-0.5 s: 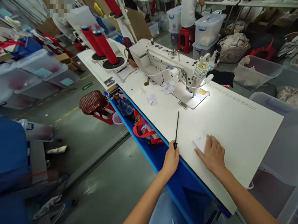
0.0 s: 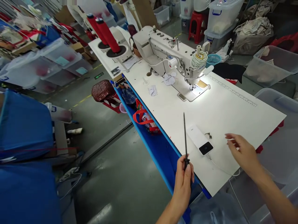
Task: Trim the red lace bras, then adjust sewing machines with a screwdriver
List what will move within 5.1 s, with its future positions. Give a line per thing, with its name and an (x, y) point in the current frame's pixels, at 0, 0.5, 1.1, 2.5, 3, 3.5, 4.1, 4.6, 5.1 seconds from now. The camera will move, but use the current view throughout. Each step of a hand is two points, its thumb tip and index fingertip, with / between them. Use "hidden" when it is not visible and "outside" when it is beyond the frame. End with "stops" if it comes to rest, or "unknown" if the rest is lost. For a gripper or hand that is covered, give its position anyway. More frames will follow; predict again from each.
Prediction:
long black screwdriver: (186, 152) (225, 144) (214, 109) (212, 108) (212, 108) (212, 108) (214, 105) (211, 105) (210, 104)
left hand: (188, 163)/(189, 157) (228, 178)/(211, 148) (172, 120)/(172, 114) (172, 121)/(174, 116) (172, 122)/(173, 116) (172, 122)/(173, 116) (177, 118)/(177, 113) (209, 101)/(214, 105) (209, 100)/(213, 105)
right hand: (228, 140)/(225, 136) (221, 142)/(214, 139) (218, 114)/(213, 112) (215, 110)/(211, 110) (215, 110)/(211, 110) (215, 110)/(211, 110) (217, 106)/(213, 109) (216, 105)/(212, 108) (218, 106)/(222, 116)

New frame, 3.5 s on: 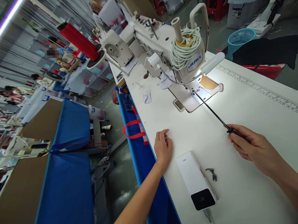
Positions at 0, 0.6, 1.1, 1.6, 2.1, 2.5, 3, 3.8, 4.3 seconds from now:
long black screwdriver: (225, 126) (227, 124) (222, 121) (221, 120) stops
left hand: (165, 139)/(168, 131) (170, 135)/(171, 128) (220, 113)/(229, 121) (220, 112)/(227, 122) (219, 109)/(227, 123) (218, 109)/(227, 122) (218, 110)/(228, 123) stops
right hand: (229, 133)/(225, 127) (232, 128)/(226, 129) (229, 128)/(224, 128) (234, 128)/(244, 145) (231, 127)/(241, 145) (232, 126)/(243, 146) (232, 128)/(244, 147) (232, 126)/(243, 145) (231, 122)/(245, 144)

